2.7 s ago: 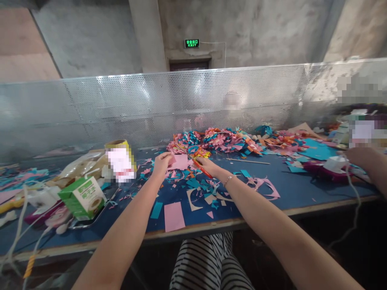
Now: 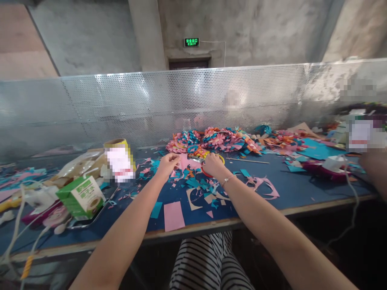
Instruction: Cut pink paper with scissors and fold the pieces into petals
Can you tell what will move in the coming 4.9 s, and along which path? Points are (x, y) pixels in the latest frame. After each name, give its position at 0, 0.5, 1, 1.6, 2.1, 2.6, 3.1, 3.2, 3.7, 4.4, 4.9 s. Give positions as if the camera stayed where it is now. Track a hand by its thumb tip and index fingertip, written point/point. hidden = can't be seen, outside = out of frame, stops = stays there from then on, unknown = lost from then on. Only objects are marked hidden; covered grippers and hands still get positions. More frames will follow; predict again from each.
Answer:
red and yellow scissors: (204, 164) (215, 169) stops
small pink paper piece: (182, 161) (183, 162) (186, 165) (186, 162) (186, 161) (187, 160) (193, 157) (193, 158) (184, 159) (187, 162) (190, 164)
left hand: (183, 157)/(180, 158) (184, 159)/(181, 161) (190, 163)/(189, 163) (189, 166)/(188, 161) (184, 162)/(185, 158) (184, 159)/(185, 158) (153, 154)/(137, 143) (152, 156)/(134, 147) (179, 155)/(178, 152) (187, 161)/(185, 160) (188, 163)/(187, 165)
right hand: (204, 163)/(207, 159) (187, 163)/(187, 167) (187, 166)/(191, 168) (188, 166)/(190, 164) (192, 160)/(190, 158) (189, 159)/(189, 158) (191, 160)/(191, 159) (191, 160)/(191, 159) (191, 160)/(190, 158) (190, 160)/(189, 157) (189, 160)/(188, 154)

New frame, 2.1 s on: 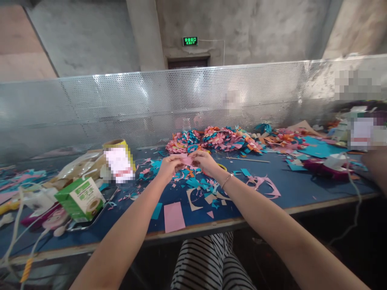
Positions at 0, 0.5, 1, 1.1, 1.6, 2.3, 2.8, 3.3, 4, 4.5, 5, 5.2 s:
small pink paper piece: (186, 160) (186, 160) (193, 156) (193, 157) (184, 158) (187, 161) (190, 163) stops
left hand: (184, 161)/(185, 157) (183, 158)/(185, 158) (153, 154)/(136, 142) (152, 156)/(133, 146) (179, 155)/(177, 152) (187, 160)/(185, 159) (188, 163)/(187, 164) (193, 166)/(190, 166) stops

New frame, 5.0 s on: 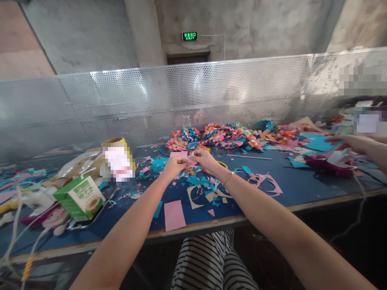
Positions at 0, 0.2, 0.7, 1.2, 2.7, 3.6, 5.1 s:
red and yellow scissors: (216, 166) (216, 166) (216, 166) (216, 166) (216, 166) (216, 166) (189, 162)
small pink paper piece: (191, 161) (192, 160) (192, 160) (193, 160) (188, 155) (185, 158) (170, 151)
left hand: (191, 164)/(190, 164) (191, 164)/(190, 165) (191, 163)/(188, 165) (193, 165)/(188, 167) (189, 158)/(187, 162) (185, 156)/(183, 158) (173, 148)/(169, 149)
right hand: (188, 156)/(193, 158) (188, 155)/(194, 159) (190, 153)/(195, 156) (191, 152)/(194, 156) (188, 156)/(191, 158) (194, 156)/(194, 154) (183, 163)/(189, 165)

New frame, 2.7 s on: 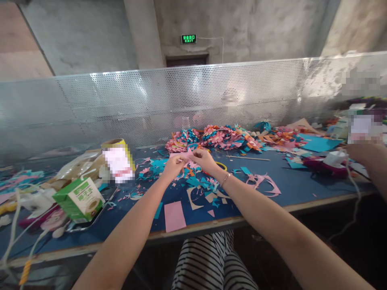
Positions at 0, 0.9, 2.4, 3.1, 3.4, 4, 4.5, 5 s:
red and yellow scissors: (215, 168) (215, 168) (190, 163) (189, 162) (190, 158) (200, 153) (202, 149) (205, 147)
small pink paper piece: (188, 156) (185, 159) (170, 152) (167, 150) (169, 151) (179, 155) (183, 153) (186, 151)
left hand: (189, 160)/(187, 163) (185, 157)/(183, 159) (173, 150)/(169, 150) (173, 151)/(163, 147) (176, 153)/(165, 148) (186, 158)/(177, 151) (181, 152)/(180, 153) (183, 144)/(187, 143)
right hand: (188, 157)/(191, 159) (193, 158)/(194, 155) (183, 164)/(189, 166) (184, 163)/(187, 166) (181, 164)/(189, 161) (186, 158)/(194, 155) (187, 154)/(196, 152) unknown

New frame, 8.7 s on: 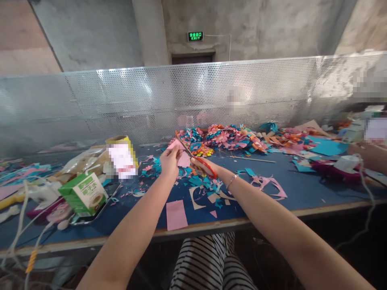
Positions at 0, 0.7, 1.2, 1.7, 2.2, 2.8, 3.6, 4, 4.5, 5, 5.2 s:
red and yellow scissors: hidden (196, 160) (194, 159) (195, 159) (195, 159) (196, 158) (207, 148) (207, 146) (210, 144) (200, 151) (198, 151)
small pink paper piece: (175, 146) (175, 145) (173, 145) (176, 146) (177, 147) (181, 148) (189, 152) (190, 152) (192, 152) (182, 148) (182, 150)
left hand: (179, 144)/(177, 148) (178, 143)/(176, 148) (176, 144)/(175, 146) (180, 144)/(178, 148) (182, 145)/(180, 148) (185, 146)/(183, 149) (185, 149)/(189, 149) (191, 153)/(188, 149) (197, 155)/(192, 157) (186, 147)/(185, 152) (185, 148)/(185, 150)

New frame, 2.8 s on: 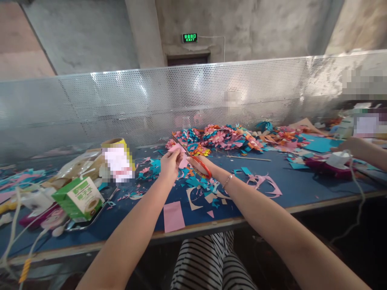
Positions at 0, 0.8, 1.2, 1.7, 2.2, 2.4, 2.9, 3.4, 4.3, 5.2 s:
red and yellow scissors: (192, 160) (203, 149) (203, 147) (205, 145) (196, 152) (194, 152) (197, 153) (195, 153) (196, 154) (194, 158)
small pink paper piece: (177, 150) (185, 154) (186, 153) (188, 154) (178, 149) (178, 152) (179, 153) (180, 153) (180, 154) (167, 147)
left hand: (181, 147)/(179, 151) (181, 151)/(185, 151) (187, 154)/(184, 150) (193, 156)/(188, 158) (182, 149)/(181, 153) (181, 149)/(181, 152) (181, 150)/(184, 152) (183, 150)/(182, 160) (184, 152)/(182, 160) (174, 145)/(172, 147)
right hand: (184, 158)/(193, 167) (190, 153)/(196, 154) (190, 152)/(196, 153) (191, 151)/(198, 150) (189, 154)/(196, 155) (191, 159)/(195, 151) (197, 159)/(197, 147) (195, 164)/(198, 155) (195, 164)/(204, 160) (187, 160)/(192, 162)

